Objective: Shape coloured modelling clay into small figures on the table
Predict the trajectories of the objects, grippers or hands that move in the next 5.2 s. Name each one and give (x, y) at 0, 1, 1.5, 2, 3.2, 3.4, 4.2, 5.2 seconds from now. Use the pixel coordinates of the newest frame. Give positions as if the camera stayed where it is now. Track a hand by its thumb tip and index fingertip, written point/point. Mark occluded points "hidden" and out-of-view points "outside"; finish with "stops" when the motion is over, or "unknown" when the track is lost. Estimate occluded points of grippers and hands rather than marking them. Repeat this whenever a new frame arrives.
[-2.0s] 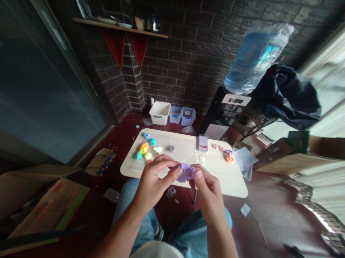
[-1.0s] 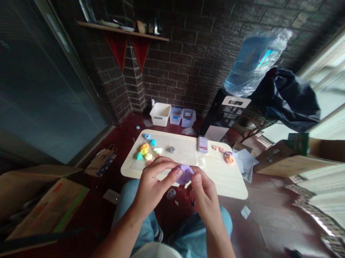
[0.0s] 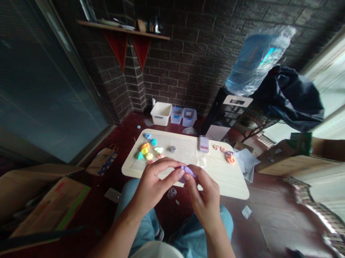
left hand: (182, 170)/(185, 166) (181, 168)/(181, 166) (185, 171)/(185, 168) (188, 169)/(188, 167) (185, 165)/(186, 159) (187, 165)/(186, 164) (185, 164)/(184, 162) (182, 164)/(181, 160)
right hand: (186, 175)/(182, 172) (185, 176)/(182, 171) (193, 171)/(187, 172) (191, 170)/(187, 174) (190, 168)/(187, 172) (190, 168)/(188, 173) (190, 167)/(191, 168) (187, 174)/(187, 169)

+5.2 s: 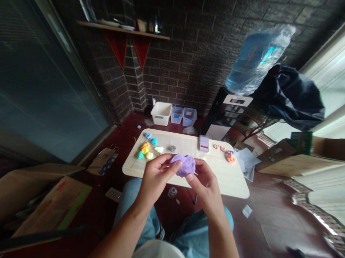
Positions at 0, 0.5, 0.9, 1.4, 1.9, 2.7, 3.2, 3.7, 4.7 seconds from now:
purple modelling clay: (183, 165) (183, 164) (185, 167) (186, 170) (181, 170) (183, 168) (180, 165) (169, 158) (174, 155)
left hand: (182, 163)/(181, 159) (181, 161)/(180, 159) (183, 165)/(183, 161) (184, 165)/(184, 160) (180, 161)/(179, 162) (177, 157)/(177, 157) (176, 147)/(192, 155) (168, 140)/(172, 158) (171, 139)/(177, 153)
right hand: (186, 172)/(187, 167) (185, 170)/(185, 174) (187, 168)/(188, 177) (186, 170)/(187, 180) (177, 177)/(177, 175) (189, 168)/(184, 178) (184, 166)/(186, 164) (197, 164)/(193, 166) (193, 161)/(190, 157)

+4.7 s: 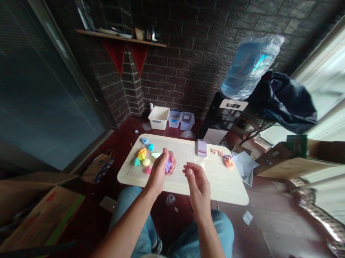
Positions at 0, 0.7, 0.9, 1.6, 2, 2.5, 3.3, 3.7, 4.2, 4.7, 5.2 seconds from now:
purple modelling clay: (169, 164) (201, 165) (202, 165) (189, 169) (170, 169) (179, 169) (193, 169) (200, 170) (207, 176) (200, 175) (202, 175)
left hand: (166, 148)/(172, 162) (168, 161)/(179, 162) (167, 162)/(178, 164) (175, 166)/(185, 170) (168, 155)/(176, 159) (159, 149)/(157, 166) (167, 154)/(185, 153) (168, 160)/(171, 158) (167, 161)/(169, 159) (167, 162)/(169, 161) (165, 165)/(168, 164)
right hand: (189, 170)/(186, 165) (213, 153)/(201, 155) (211, 152)/(198, 160) (197, 161)/(186, 172) (175, 180)/(171, 164) (196, 176)/(185, 171) (194, 166)/(190, 161) (205, 158)/(201, 160) (204, 159)/(208, 178) (203, 159)/(204, 169) (204, 161)/(199, 161)

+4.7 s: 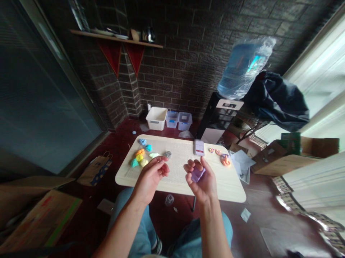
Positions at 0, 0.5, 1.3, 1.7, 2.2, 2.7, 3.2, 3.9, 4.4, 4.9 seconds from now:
purple modelling clay: (198, 173) (200, 173) (191, 169) (195, 171) (195, 175) (200, 181) (177, 173) hidden hidden hidden
left hand: (164, 161)/(167, 160) (163, 165)/(165, 164) (162, 167)/(164, 165) (162, 167)/(165, 165) (163, 168)/(165, 168) (166, 170)/(168, 170) (174, 158)/(180, 158) (158, 149)/(176, 140) (176, 168)/(188, 150) (162, 155)/(175, 143)
right hand: (200, 158)/(201, 168) (202, 159)/(197, 159) (196, 159)/(194, 160) (194, 158)/(193, 159) (196, 157)/(195, 165) (194, 161)/(203, 178) (192, 164)/(179, 156) (172, 166)/(177, 144) (203, 145)/(198, 131) (172, 166)/(176, 142)

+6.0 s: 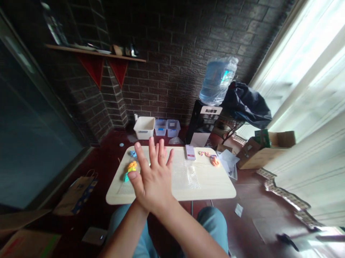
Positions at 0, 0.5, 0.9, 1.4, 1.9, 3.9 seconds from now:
left hand: (133, 166)/(142, 145) (127, 143)/(138, 127) (146, 143)/(157, 126) (180, 146)/(192, 132) (169, 167)/(181, 150) (158, 169)/(168, 154)
right hand: (130, 171)/(137, 143) (125, 148)/(134, 124) (145, 155)/(152, 129) (168, 159)/(170, 132) (179, 173)/(179, 143) (161, 187)/(163, 158)

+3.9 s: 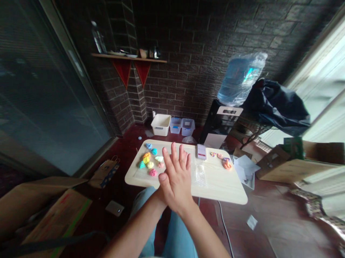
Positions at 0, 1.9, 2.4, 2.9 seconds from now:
left hand: (164, 157)/(174, 146) (162, 149)/(180, 142) (162, 158)/(164, 145) (164, 156)/(176, 145)
right hand: (164, 169)/(168, 147) (174, 165)/(176, 144) (154, 176)/(156, 151) (163, 161)/(167, 140)

